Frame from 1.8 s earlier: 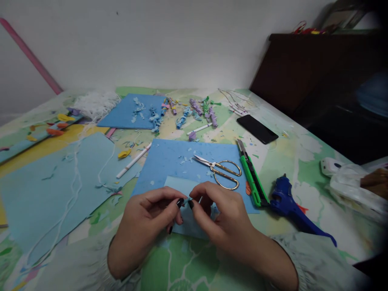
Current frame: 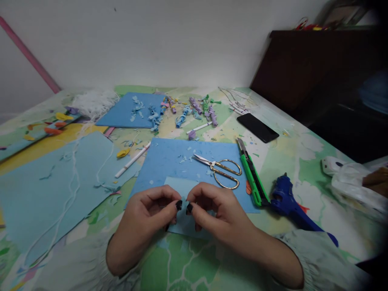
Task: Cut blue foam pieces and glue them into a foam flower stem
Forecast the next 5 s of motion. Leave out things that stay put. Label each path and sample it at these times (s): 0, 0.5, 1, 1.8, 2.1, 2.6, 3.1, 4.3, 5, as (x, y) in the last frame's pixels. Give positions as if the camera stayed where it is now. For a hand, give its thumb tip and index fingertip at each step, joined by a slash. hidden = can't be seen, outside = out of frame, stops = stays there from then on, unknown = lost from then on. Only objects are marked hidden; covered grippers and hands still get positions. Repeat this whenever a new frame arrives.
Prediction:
white string with blue foam tip: (75, 178) (75, 178) (75, 178) (75, 178) (75, 178) (75, 178) (75, 178) (99, 183) (108, 170)
small blue foam petal: (184, 205) (185, 206) (190, 202) (224, 160) (225, 161) (190, 189) (187, 198) hidden hidden
left hand: (184, 202)/(182, 205) (184, 203)/(181, 207) (192, 210)/(186, 204) (167, 195)/(166, 195) (170, 194)/(177, 191) (182, 203)/(187, 197) (185, 202)/(185, 196) (99, 168)/(91, 171) (116, 156)/(112, 153)
right hand: (191, 208)/(188, 212) (190, 209)/(188, 213) (190, 201)/(192, 200) (225, 163)/(226, 163) (226, 162)/(225, 161) (199, 190)/(195, 191) (193, 203)/(190, 204) (201, 196)/(198, 201) (181, 199)/(173, 192)

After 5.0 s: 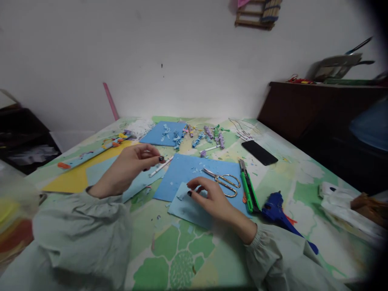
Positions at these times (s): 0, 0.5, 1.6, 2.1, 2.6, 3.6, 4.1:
white string with blue foam tip: (159, 164) (197, 184) (207, 197) (173, 213) (171, 215) (152, 217) (174, 217)
small light blue foam sheet: (191, 205) (191, 205) (191, 205) (191, 205) (191, 205) (187, 196) (193, 199)
left hand: (164, 157)/(160, 157) (192, 171)/(198, 164) (193, 213)/(194, 221) (169, 205)/(170, 208) (169, 209)/(168, 215) (146, 216)/(145, 208) (170, 208)/(175, 210)
right hand: (191, 192)/(187, 187) (197, 191)/(193, 191) (210, 177)/(207, 176) outside unknown

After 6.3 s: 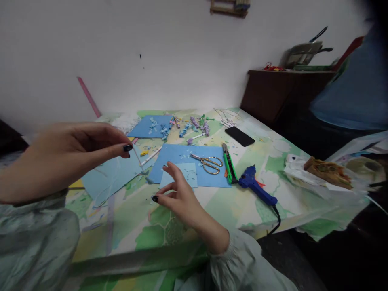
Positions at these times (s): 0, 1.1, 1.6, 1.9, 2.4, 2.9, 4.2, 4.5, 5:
blue hot glue gun: (254, 184) (254, 184) (254, 184) (254, 184) (251, 183) (268, 175) (217, 194) stops
white string with blue foam tip: hidden (150, 135) (119, 167) stops
small blue foam petal: (191, 190) (191, 190) (191, 190) (191, 190) (188, 183) (185, 175) (187, 179) stops
right hand: (155, 198)/(166, 164) (210, 200)/(209, 206) (242, 279)/(227, 271) unknown

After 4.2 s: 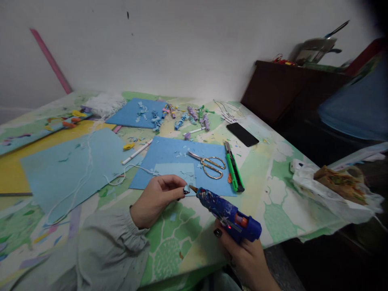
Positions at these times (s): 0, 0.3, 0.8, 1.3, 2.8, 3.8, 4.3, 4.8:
blue hot glue gun: (227, 214) (227, 215) (227, 214) (227, 215) (225, 219) (276, 193) (274, 196) (274, 196)
small blue foam petal: (187, 189) (187, 189) (187, 189) (187, 190) (188, 191) (188, 192) (190, 197) (190, 200)
left hand: (190, 190)/(186, 187) (190, 191)/(186, 187) (190, 191)/(186, 187) (190, 191)/(186, 187) (190, 191)/(187, 188) (191, 193)/(188, 190) (193, 198)/(189, 195) (193, 201)/(191, 198)
right hand: (218, 227)/(215, 229) (216, 226)/(219, 234) (216, 226)/(220, 235) (215, 225)/(220, 235) (212, 230)/(216, 236) (274, 202)/(280, 194) (206, 194)/(201, 191) (197, 197)/(196, 198)

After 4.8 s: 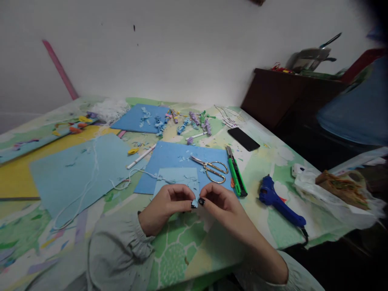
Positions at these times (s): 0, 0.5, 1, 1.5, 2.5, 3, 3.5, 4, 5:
white string with blue foam tip: (97, 171) (97, 171) (152, 174) (154, 174) (167, 182) (199, 216) (192, 214) (187, 215) (188, 218)
small blue foam petal: (195, 204) (204, 211) (205, 212) (202, 206) (202, 206) (202, 206) hidden hidden (202, 201)
left hand: (198, 206)/(195, 202) (152, 173)/(156, 166) (146, 170)/(146, 170) (151, 167)/(149, 164) (170, 179)/(166, 172) (186, 213)/(178, 214) (181, 213)/(175, 214) stops
right hand: (201, 201)/(201, 202) (211, 208)/(209, 209) (212, 206)/(206, 210) (211, 186)/(204, 186) (184, 173)/(187, 184) (225, 225)/(225, 231) (208, 199)/(199, 204) (202, 201)/(203, 207) (206, 199)/(200, 204)

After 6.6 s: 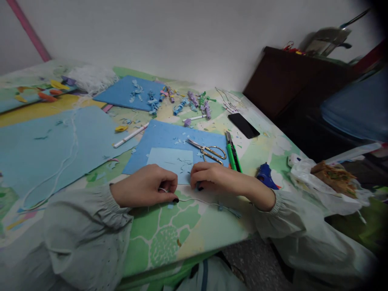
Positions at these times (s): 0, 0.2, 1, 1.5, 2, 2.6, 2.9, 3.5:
small blue foam petal: hidden hidden (221, 174) (250, 176) (256, 200) (209, 204) (206, 206) (205, 205)
left hand: (176, 196)/(169, 196) (176, 196)/(169, 196) (178, 197)/(185, 189) (179, 199)/(185, 189) (179, 199)/(181, 195) (176, 197)/(170, 199) stops
right hand: (200, 184)/(196, 192) (201, 183)/(199, 193) (221, 175)/(224, 175) (254, 189)/(251, 178) (259, 203)/(263, 198) (213, 204)/(209, 204) (211, 204)/(207, 204) (210, 202)/(205, 202)

